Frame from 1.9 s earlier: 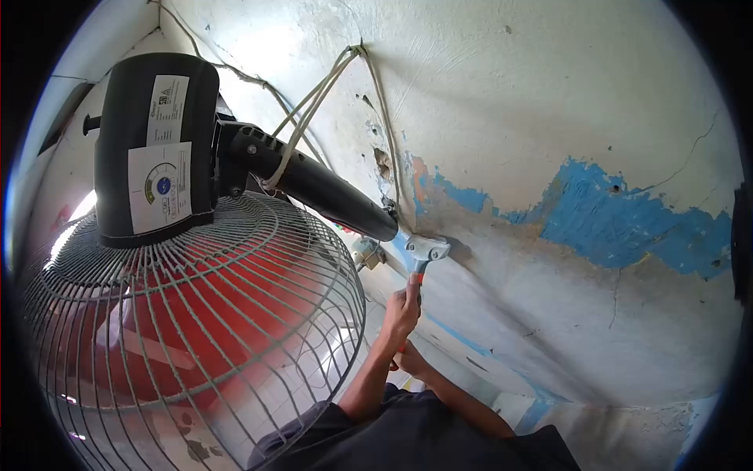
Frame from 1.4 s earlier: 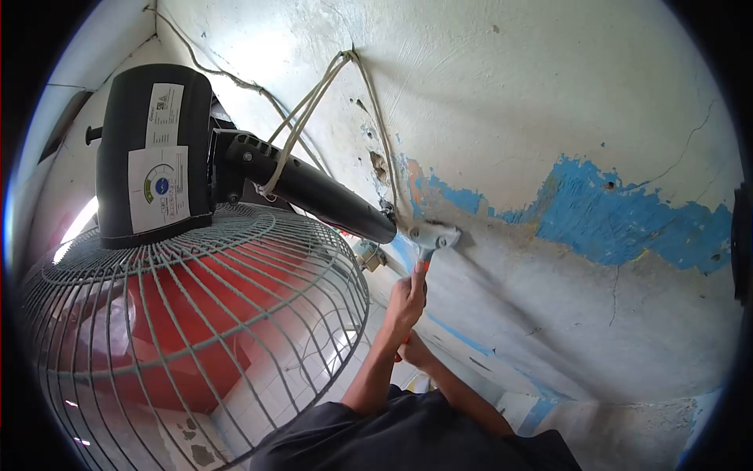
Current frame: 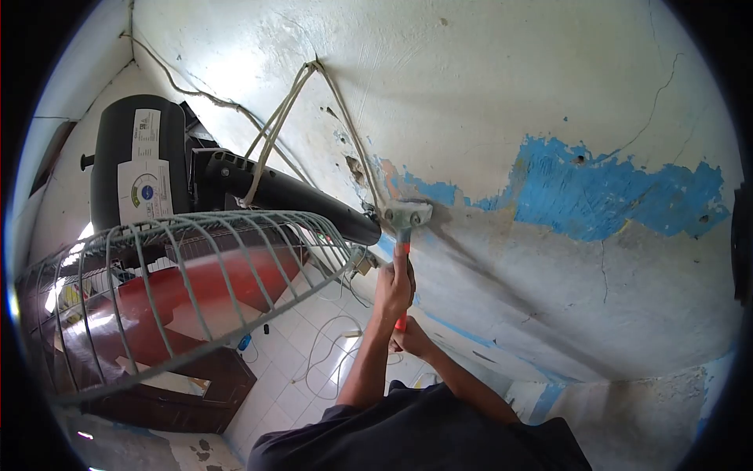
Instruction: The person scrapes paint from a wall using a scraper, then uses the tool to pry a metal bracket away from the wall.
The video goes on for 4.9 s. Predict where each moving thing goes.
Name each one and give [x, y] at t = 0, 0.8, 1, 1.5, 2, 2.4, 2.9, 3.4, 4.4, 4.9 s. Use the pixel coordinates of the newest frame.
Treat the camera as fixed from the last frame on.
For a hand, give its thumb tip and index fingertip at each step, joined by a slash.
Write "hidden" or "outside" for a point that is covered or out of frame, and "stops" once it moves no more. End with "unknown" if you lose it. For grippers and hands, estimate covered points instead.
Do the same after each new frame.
metal scraper with orange and black handle: [401, 259] [404, 274] [396, 253] [408, 269] [398, 258] [399, 250] [403, 269] [396, 247] [396, 262] [397, 255]
left hand: [398, 252]/[407, 291] [402, 263]/[409, 299] [392, 247]/[405, 287] [405, 257]/[407, 294] [396, 250]/[401, 288] [394, 239]/[400, 279] [400, 256]/[405, 297] [389, 234]/[403, 282] [394, 248]/[398, 292] [393, 244]/[398, 288]
right hand: [386, 329]/[390, 340] [387, 343]/[388, 350] [383, 323]/[389, 336] [378, 336]/[375, 336] [375, 334]/[374, 341] [375, 332]/[376, 339] [380, 346]/[380, 352] [380, 332]/[385, 343] [371, 341]/[368, 342] [367, 342]/[361, 333]

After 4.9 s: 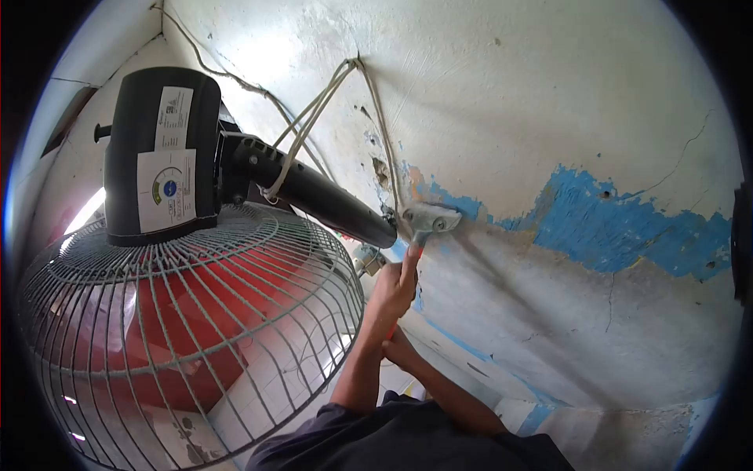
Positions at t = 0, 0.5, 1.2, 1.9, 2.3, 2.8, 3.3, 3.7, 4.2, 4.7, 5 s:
metal scraper with orange and black handle: [412, 261] [413, 269] [411, 273] [408, 261] [406, 262] [405, 254] [409, 258] [408, 248] [408, 257] [410, 242] [410, 245]
left hand: [411, 251]/[409, 295] [412, 254]/[404, 291] [410, 259]/[408, 298] [407, 248]/[409, 293] [404, 248]/[403, 291] [405, 240]/[403, 285] [408, 246]/[404, 285] [406, 235]/[400, 278] [407, 240]/[402, 272] [411, 233]/[404, 264] [414, 240]/[403, 274]
right hand: [370, 343]/[365, 334] [367, 336]/[363, 329] [376, 343]/[370, 338] [378, 336]/[373, 335] [370, 336]/[369, 337] [366, 332]/[362, 331] [367, 336]/[363, 329] [363, 329]/[360, 318] [360, 326]/[358, 314] [355, 318]/[357, 305] [354, 326]/[352, 310]

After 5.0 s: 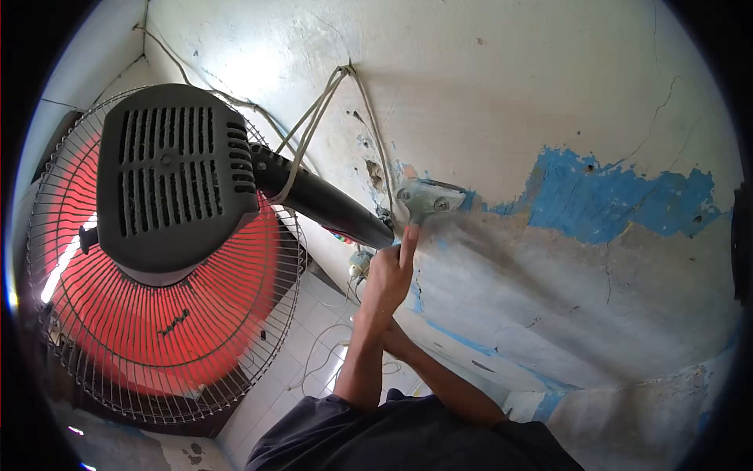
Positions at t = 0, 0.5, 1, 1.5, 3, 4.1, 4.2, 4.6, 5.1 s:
metal scraper with orange and black handle: [409, 243] [413, 258] [431, 286] [445, 293] [430, 286] [438, 276] [439, 277] [441, 278] [444, 283]
left hand: [414, 235]/[406, 271] [416, 242]/[409, 277] [428, 305]/[438, 304] [442, 315]/[440, 310] [400, 340]/[408, 342] [410, 337]/[423, 336] [411, 340]/[423, 338] stops
right hand: [360, 328]/[357, 313] [364, 330]/[360, 322] [394, 352]/[397, 357] [441, 298]/[430, 295] [429, 283]/[424, 291] [439, 274]/[433, 286] [440, 275]/[433, 288] [442, 277]/[435, 289] [445, 279]/[437, 295]

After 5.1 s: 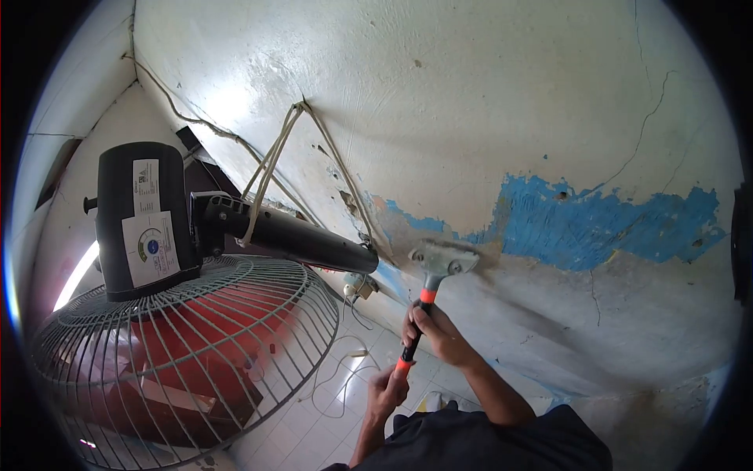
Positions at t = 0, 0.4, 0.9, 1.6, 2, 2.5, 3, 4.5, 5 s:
metal scraper with orange and black handle: [424, 309] [426, 298] [403, 297] [396, 294] [400, 305] [400, 307] [399, 296] [394, 307] [399, 299]
left hand: [398, 368]/[411, 364] [400, 358]/[413, 354] [381, 355]/[396, 352] [382, 353]/[397, 351] [384, 359]/[398, 357] [380, 360]/[394, 359] [384, 354]/[400, 352] [373, 366]/[388, 362] [378, 361]/[392, 358]
right hand: [418, 309]/[413, 324] [422, 300]/[415, 314] [399, 294]/[396, 312] [391, 292]/[390, 307] [391, 300]/[390, 313] [392, 301]/[391, 315] [392, 293]/[390, 308] [387, 302]/[384, 321] [391, 295]/[387, 311]

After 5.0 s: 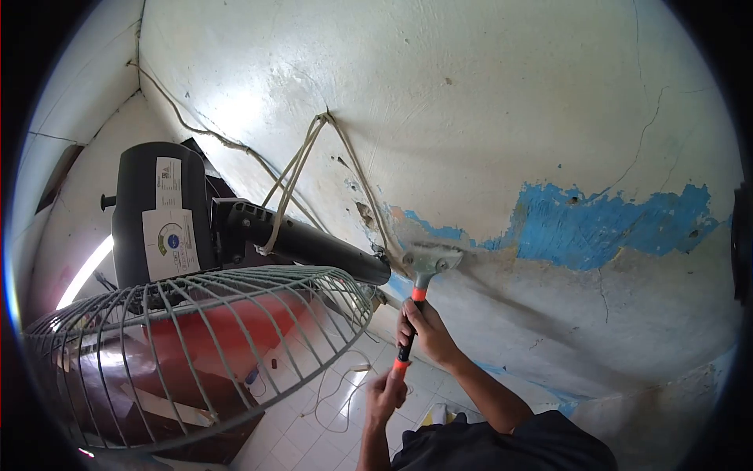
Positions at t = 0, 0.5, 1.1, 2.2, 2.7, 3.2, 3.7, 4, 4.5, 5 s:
metal scraper with orange and black handle: [415, 307] [414, 310] [416, 302] [423, 299] [425, 294] [426, 292] [425, 287] [424, 298] [425, 290] [420, 300]
left hand: [395, 369]/[408, 367] [401, 372]/[415, 369] [402, 366]/[417, 364] [413, 367]/[428, 361] [419, 366]/[434, 360] [419, 363]/[435, 357] [415, 361]/[431, 355] [411, 364]/[425, 360] [408, 362]/[423, 358] [402, 366]/[418, 364]
right hand: [409, 303]/[405, 319] [406, 307]/[406, 319] [406, 298]/[407, 307] [413, 295]/[414, 305] [415, 292]/[414, 304] [414, 289]/[415, 302] [415, 280]/[415, 295] [414, 292]/[415, 306] [416, 283]/[414, 299] [411, 294]/[409, 308]

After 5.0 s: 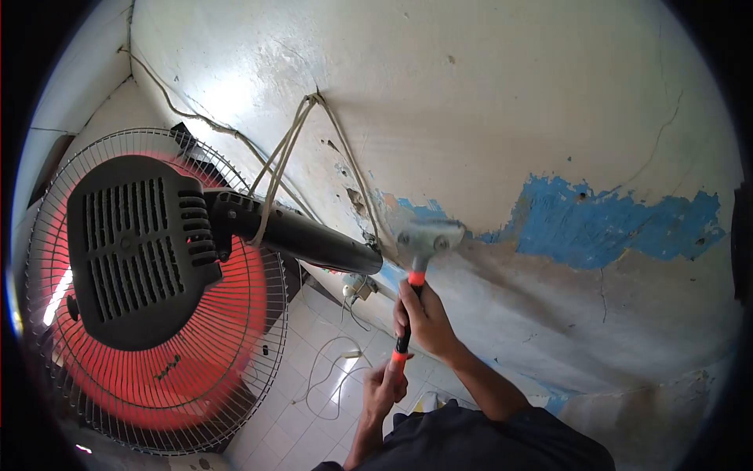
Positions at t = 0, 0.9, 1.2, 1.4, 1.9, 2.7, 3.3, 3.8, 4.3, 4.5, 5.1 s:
metal scraper with orange and black handle: [413, 292] [418, 298] [418, 286] [421, 309] [424, 302] [419, 290] [412, 298] [403, 293] [401, 286] [396, 285] [390, 285]
left hand: [394, 360]/[409, 358] [395, 363]/[410, 361] [391, 355]/[406, 352] [397, 370]/[411, 369] [398, 364]/[409, 364] [397, 358]/[412, 358] [394, 360]/[409, 357] [387, 353]/[402, 351] [383, 347]/[398, 345] [377, 346]/[392, 345] [369, 345]/[387, 344]
right hand: [404, 286]/[402, 301] [407, 291]/[406, 308] [411, 277]/[406, 299] [414, 300]/[410, 317] [415, 296]/[411, 313] [410, 279]/[409, 300] [403, 291]/[402, 308] [395, 281]/[395, 298] [392, 277]/[392, 295] [387, 275]/[386, 293] [382, 275]/[380, 294]

